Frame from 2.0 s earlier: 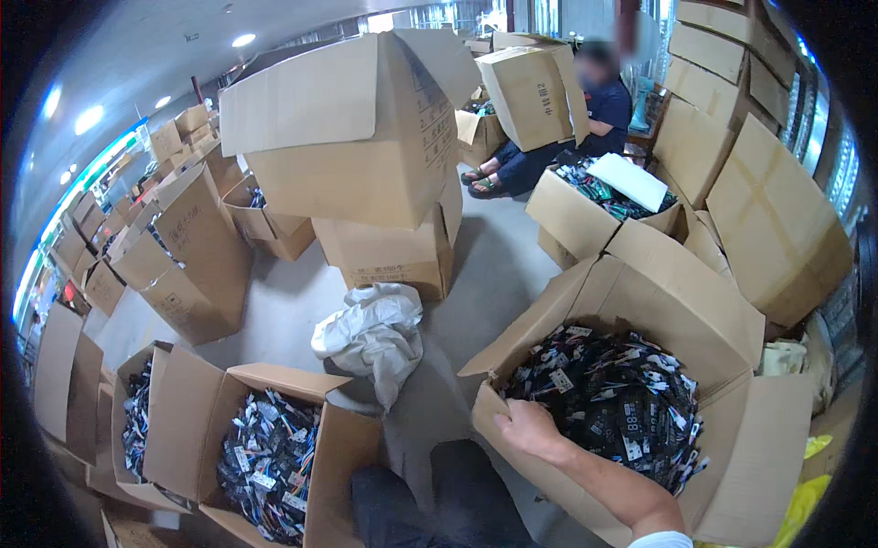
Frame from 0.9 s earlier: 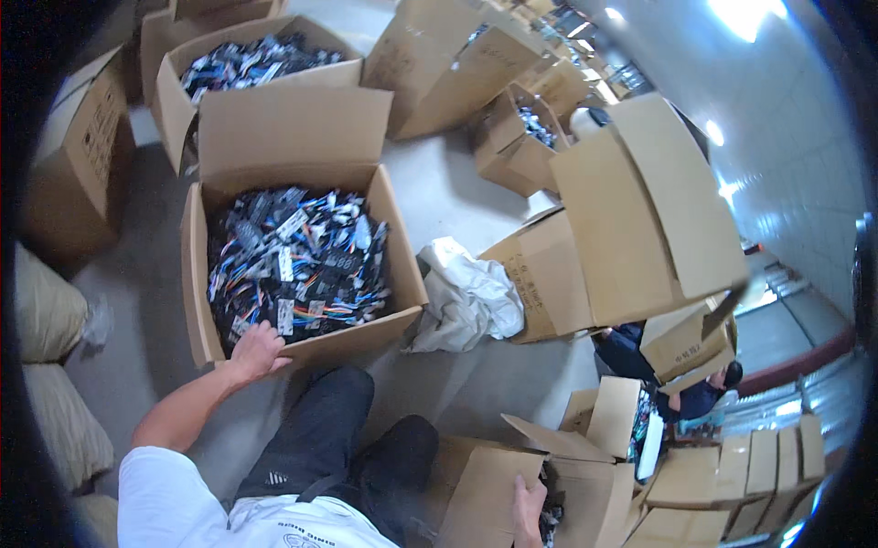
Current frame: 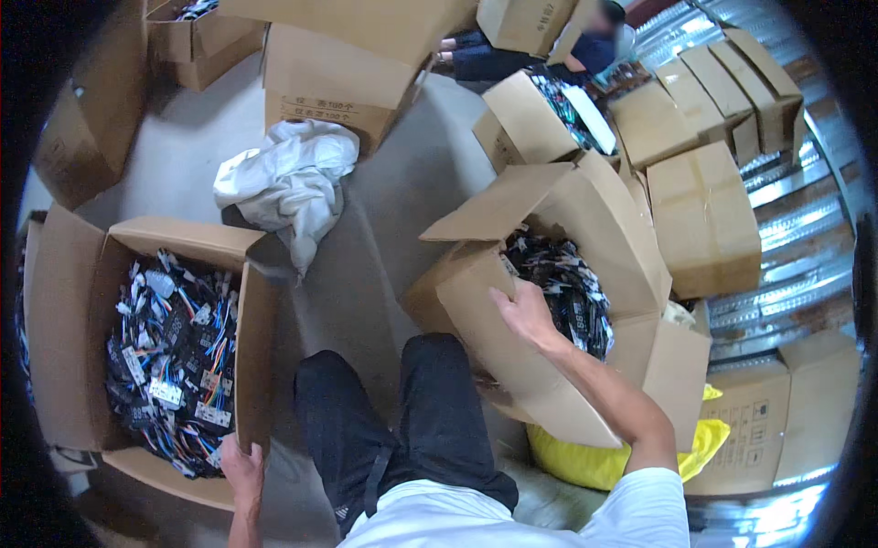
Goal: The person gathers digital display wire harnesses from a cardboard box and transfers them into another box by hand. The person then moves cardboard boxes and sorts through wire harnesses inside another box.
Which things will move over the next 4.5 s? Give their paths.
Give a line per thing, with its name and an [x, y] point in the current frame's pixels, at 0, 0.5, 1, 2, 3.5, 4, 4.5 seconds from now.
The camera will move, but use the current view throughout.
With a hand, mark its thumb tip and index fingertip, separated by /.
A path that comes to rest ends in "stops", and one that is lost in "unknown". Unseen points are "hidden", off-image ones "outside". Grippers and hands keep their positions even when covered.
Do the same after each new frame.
left hand: [250, 449]/[242, 445] [263, 454]/[253, 457] [258, 452]/[248, 456] [266, 429]/[244, 428] [618, 254]/[613, 253] [593, 209]/[584, 208] [586, 191]/[576, 188]
right hand: [494, 294]/[496, 289] [495, 301]/[504, 290] [488, 301]/[491, 295] [480, 294]/[476, 290] [588, 253]/[581, 247] [539, 291]/[527, 282] [521, 258]/[515, 236]

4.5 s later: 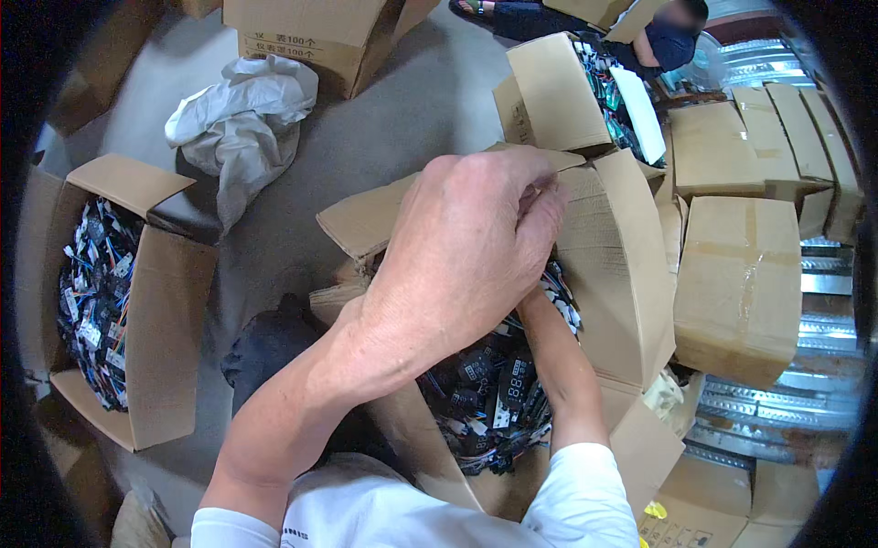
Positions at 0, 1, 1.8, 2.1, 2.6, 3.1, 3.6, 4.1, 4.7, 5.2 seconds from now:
bunch of display wire harnesses with white connectors: hidden hidden hidden hidden hidden hidden hidden [573, 323] [661, 305] [659, 309]
left hand: [557, 192]/[542, 179] [593, 220]/[582, 223] [585, 232]/[573, 228] [573, 221]/[564, 205] [575, 227]/[562, 225] [581, 229]/[572, 225] [584, 232]/[572, 218] [597, 257]/[575, 254] [634, 402]/[645, 288] [607, 360]/[621, 333]
right hand: [486, 251]/[486, 220] [455, 351]/[456, 318] [448, 352]/[447, 330] [453, 344]/[445, 322] [454, 351]/[448, 327] [454, 343]/[448, 319] [444, 352]/[443, 322] [539, 313]/[541, 296] [642, 284]/[663, 259] [663, 300]/[696, 270]

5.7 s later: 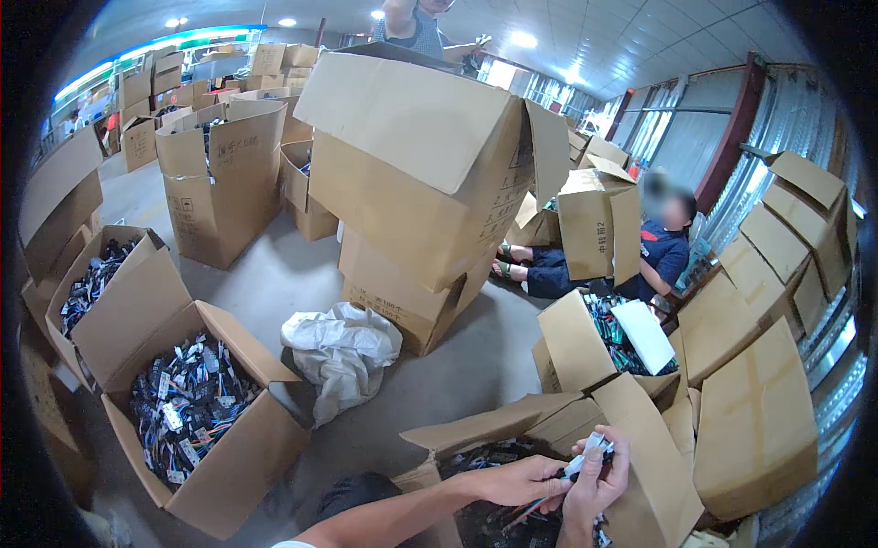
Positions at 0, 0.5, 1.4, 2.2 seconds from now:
left hand: [574, 485]/[562, 496] [575, 467]/[572, 482] [568, 479]/[563, 488] [571, 488]/[568, 491]
right hand: [597, 448]/[600, 434] [604, 450]/[614, 442] [564, 472]/[593, 444] [571, 468]/[592, 446]

